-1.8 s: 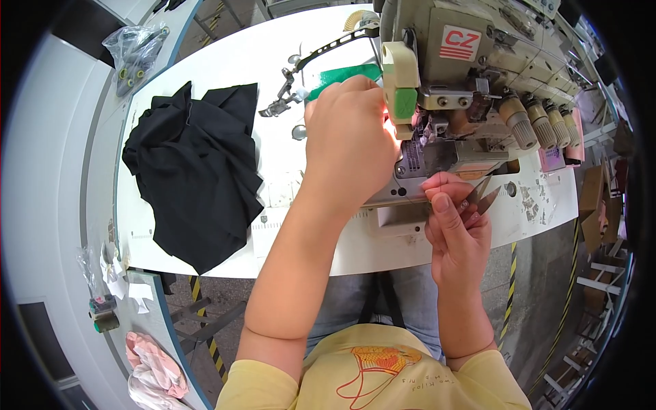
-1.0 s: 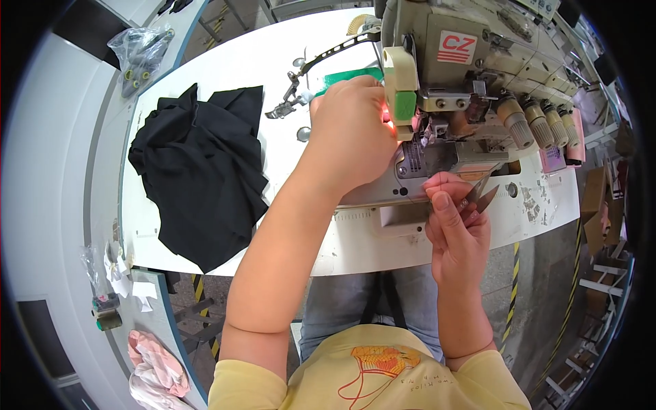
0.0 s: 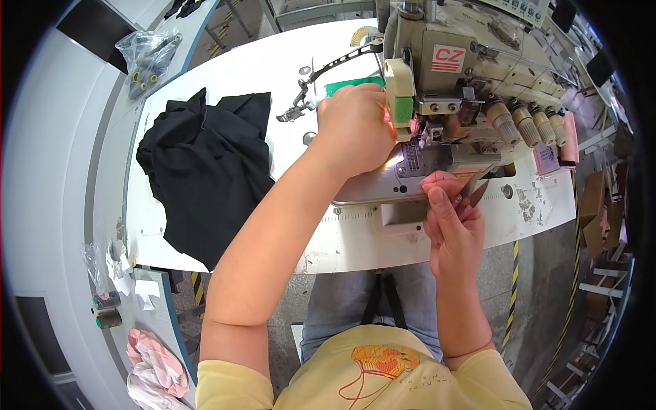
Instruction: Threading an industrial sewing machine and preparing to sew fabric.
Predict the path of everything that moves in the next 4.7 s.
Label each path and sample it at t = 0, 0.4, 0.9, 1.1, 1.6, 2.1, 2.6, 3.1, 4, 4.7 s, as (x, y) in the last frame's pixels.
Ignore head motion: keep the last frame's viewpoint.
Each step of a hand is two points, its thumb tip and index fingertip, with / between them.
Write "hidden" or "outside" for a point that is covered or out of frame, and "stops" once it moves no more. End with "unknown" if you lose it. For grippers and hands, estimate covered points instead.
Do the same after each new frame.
metal thread snips: (467, 199) (462, 192) (452, 171) (471, 185) (465, 211) (463, 215) (480, 187) (462, 222) (468, 248) (442, 246)
thin black sewing thread: (419, 179) (415, 171) (384, 152) (375, 165) (421, 175) (420, 177) (429, 176) (413, 204) (416, 246) (419, 241)
left hand: (406, 128)/(403, 125) (378, 128)/(373, 121) (333, 148)/(335, 157) (305, 175)/(304, 177) (370, 134)/(368, 118) (386, 127)/(381, 114) (384, 204)/(388, 192) (361, 178)/(356, 139) (405, 254)/(407, 248) (406, 251)/(404, 246)
right hand: (435, 191)/(434, 188) (421, 184)/(429, 179) (419, 152)/(427, 147) (436, 166)/(444, 159) (435, 195)/(441, 189) (434, 200)/(439, 195) (458, 185)/(448, 174) (436, 221)/(423, 225) (450, 251)/(449, 253) (438, 247)/(434, 239)

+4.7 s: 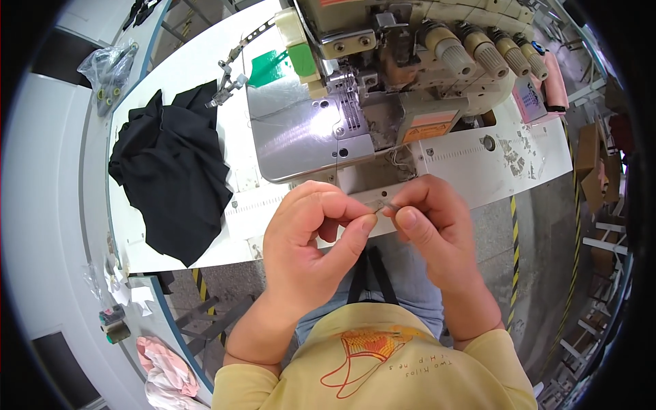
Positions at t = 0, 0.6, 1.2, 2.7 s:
metal thread snips: (405, 214) (411, 211) (436, 197) (441, 167)
thin black sewing thread: (376, 211) (374, 207) (377, 208) (379, 146)
left hand: (363, 223)/(356, 218) (361, 218)/(358, 214) (368, 219)/(363, 217) (348, 111)/(325, 125)
right hand: (397, 216)/(396, 206) (399, 215)/(405, 204) (385, 205)/(389, 192) (403, 166)/(399, 159)

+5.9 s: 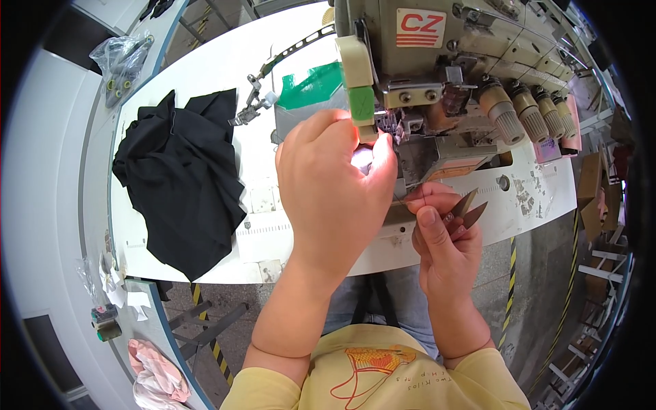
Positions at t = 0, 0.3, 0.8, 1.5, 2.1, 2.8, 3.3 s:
left hand: (379, 148)/(359, 154) (379, 145)/(358, 150) (380, 145)/(363, 147) (378, 145)/(359, 146) (374, 141)/(365, 138) (379, 145)/(364, 144) (377, 145)/(363, 143)

